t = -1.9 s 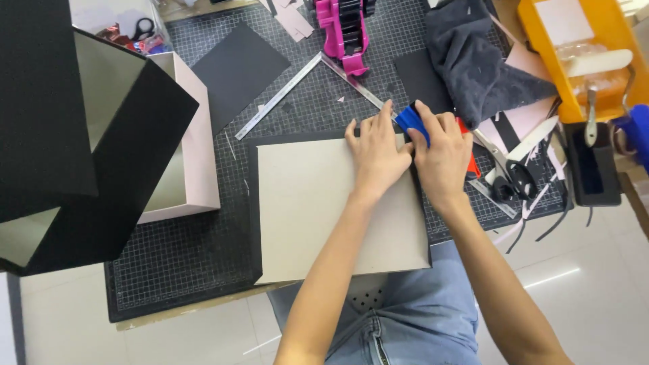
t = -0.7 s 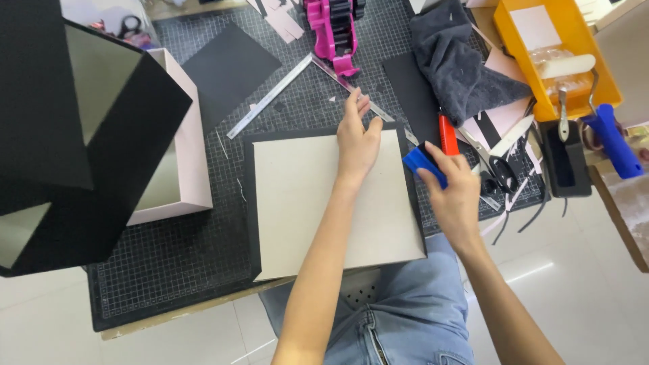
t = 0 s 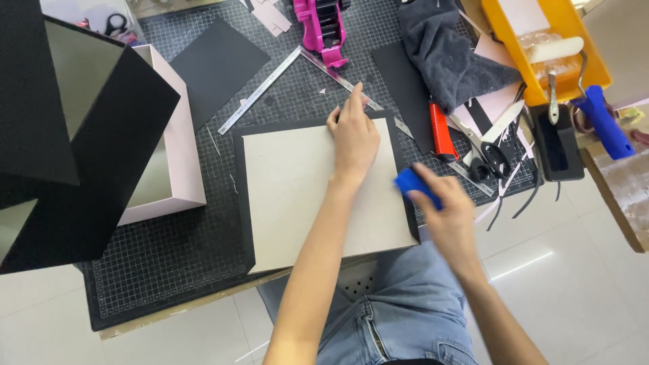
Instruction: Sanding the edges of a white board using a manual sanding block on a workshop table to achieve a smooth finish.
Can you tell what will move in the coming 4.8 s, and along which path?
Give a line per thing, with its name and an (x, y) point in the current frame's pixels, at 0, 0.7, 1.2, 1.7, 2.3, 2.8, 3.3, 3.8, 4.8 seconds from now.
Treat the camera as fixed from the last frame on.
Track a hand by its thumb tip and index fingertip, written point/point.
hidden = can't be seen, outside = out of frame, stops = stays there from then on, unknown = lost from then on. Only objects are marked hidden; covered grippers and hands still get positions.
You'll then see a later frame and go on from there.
blue squeegee with black felt edge: (416, 187) (422, 221) (421, 229) (411, 191) (407, 123) (409, 186) (409, 128) (401, 105) (406, 143)
left hand: (362, 115)/(362, 83) (364, 123)/(366, 83) (367, 120)/(366, 84) (370, 118)/(366, 86) (370, 119)/(366, 87) (395, 104)/(365, 90) (383, 109)/(361, 86) (364, 118)/(356, 72) (356, 91)/(351, 81)
right hand: (404, 194)/(410, 168) (413, 231)/(420, 203) (426, 233)/(424, 207) (418, 199)/(416, 178) (404, 130)/(406, 105) (405, 188)/(406, 163) (406, 132)/(412, 107) (396, 110)/(402, 84) (404, 145)/(406, 121)

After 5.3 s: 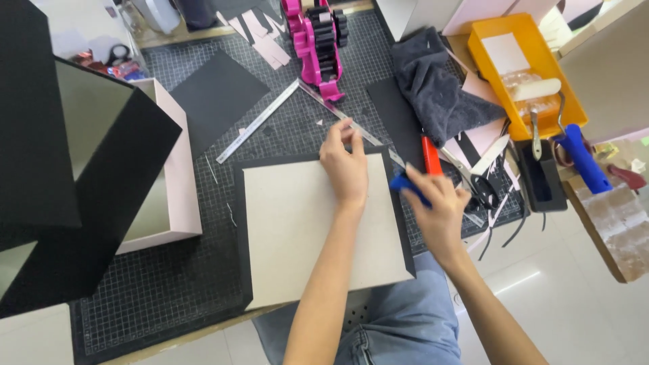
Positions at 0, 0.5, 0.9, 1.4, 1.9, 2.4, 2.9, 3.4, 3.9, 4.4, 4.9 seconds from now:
blue squeegee with black felt edge: (407, 186) (394, 203) (391, 144) (406, 243) (452, 246) (434, 248) (428, 238) (422, 201) (416, 178) (409, 151) (404, 128)
left hand: (355, 131)/(351, 121) (354, 130)/(355, 124) (353, 130)/(355, 120) (363, 138)/(367, 126) (365, 136)/(370, 128) (366, 138)/(373, 132) (369, 147)/(376, 138) stops
right hand: (402, 186)/(406, 164) (399, 207)/(396, 189) (389, 149)/(391, 125) (410, 257)/(405, 232) (445, 250)/(451, 236) (423, 252)/(433, 240) (417, 241)/(431, 222) (409, 207)/(425, 189) (404, 180)/(418, 163) (397, 155)/(416, 136) (393, 132)/(405, 122)

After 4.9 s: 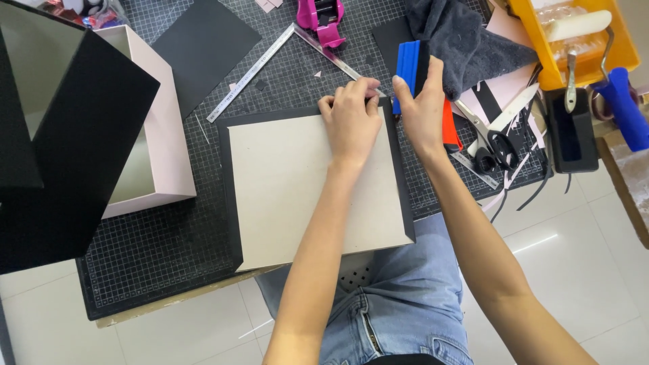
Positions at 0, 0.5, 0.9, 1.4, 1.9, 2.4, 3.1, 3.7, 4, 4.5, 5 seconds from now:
blue squeegee with black felt edge: (411, 72) (400, 60) (377, 56) (417, 78) (407, 88) (406, 161) (410, 176) (414, 193) (419, 193) (412, 181) (410, 189)
left hand: (372, 99)/(380, 88) (370, 100)/(380, 93) (370, 101)/(378, 94) (385, 93)/(377, 79) (348, 65)/(348, 57) (355, 81)/(352, 56) (357, 82)/(352, 57) stops
right hand: (398, 77)/(413, 64) (388, 64)/(400, 49) (368, 66)/(378, 51) (415, 81)/(418, 63) (407, 93)/(400, 82) (416, 160)/(414, 136) (416, 177)/(424, 152) (423, 191)/(420, 171) (428, 189)/(426, 170) (426, 177)/(420, 161) (419, 186)/(418, 167)

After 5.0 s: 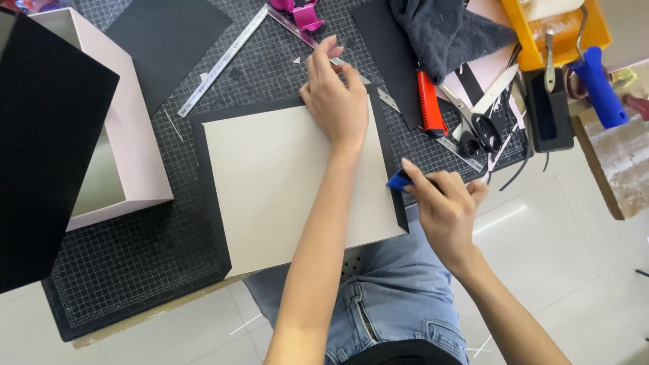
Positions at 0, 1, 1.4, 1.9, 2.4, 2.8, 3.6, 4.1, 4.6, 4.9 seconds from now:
blue squeegee with black felt edge: (401, 180) (407, 221) (399, 164) (407, 175) (411, 173) (409, 180) (409, 182) (413, 185) (396, 116) (384, 74)
right hand: (409, 177)/(409, 157) (421, 222)/(421, 202) (415, 173)/(413, 156) (416, 176)/(416, 157) (419, 176)/(419, 159) (419, 179)/(416, 164) (420, 186)/(420, 169) (421, 185)/(422, 165) (404, 115)/(404, 97) (386, 77)/(391, 53)

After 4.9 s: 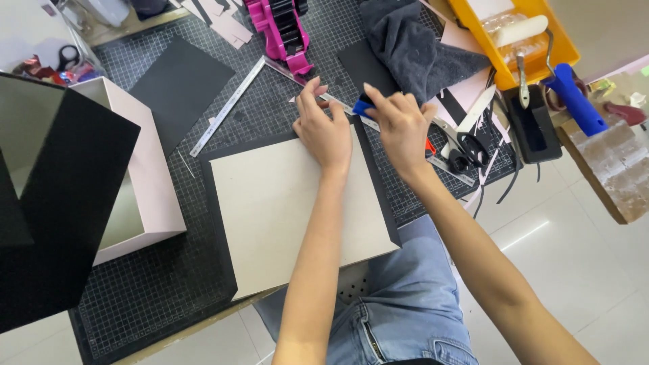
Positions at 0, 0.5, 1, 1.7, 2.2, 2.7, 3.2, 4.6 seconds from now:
blue squeegee with black felt edge: (364, 106) (382, 190) (377, 187) (425, 208) (416, 212) (417, 214) (408, 205) (375, 104)
right hand: (367, 109)/(368, 89) (392, 196)/(383, 173) (394, 189)/(379, 176) (416, 200)/(428, 186) (413, 204)/(428, 185) (411, 206)/(425, 186) (402, 198)/(418, 177) (371, 97)/(389, 76)

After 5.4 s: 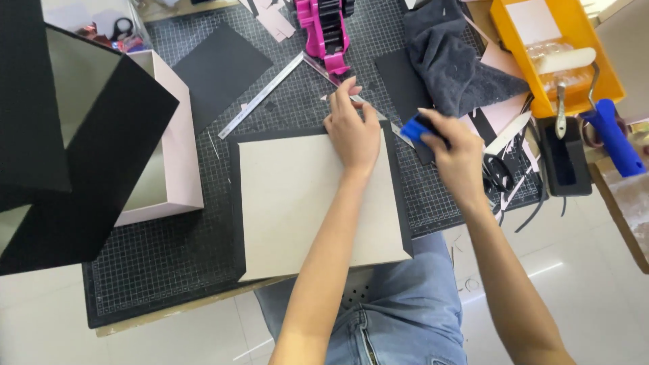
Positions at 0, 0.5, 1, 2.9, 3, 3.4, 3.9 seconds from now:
blue squeegee with black felt edge: (420, 132) (417, 206) (420, 203) (436, 199) stops
white board box with black paper sides: (320, 201) (320, 199) (322, 199) (322, 196) (321, 196) (327, 207) (353, 183)
left hand: (363, 106)/(356, 79) (362, 105)/(356, 80) (363, 105)/(357, 79) (252, 272)/(243, 272) (228, 280)/(211, 263) (225, 291)/(237, 252) (364, 322)/(359, 317)
right hand: (423, 132)/(423, 109) (425, 205)/(417, 188) (428, 205)/(424, 187) (419, 254)/(411, 231) (409, 256)/(407, 229) (391, 265)/(416, 214) (412, 258)/(417, 217)

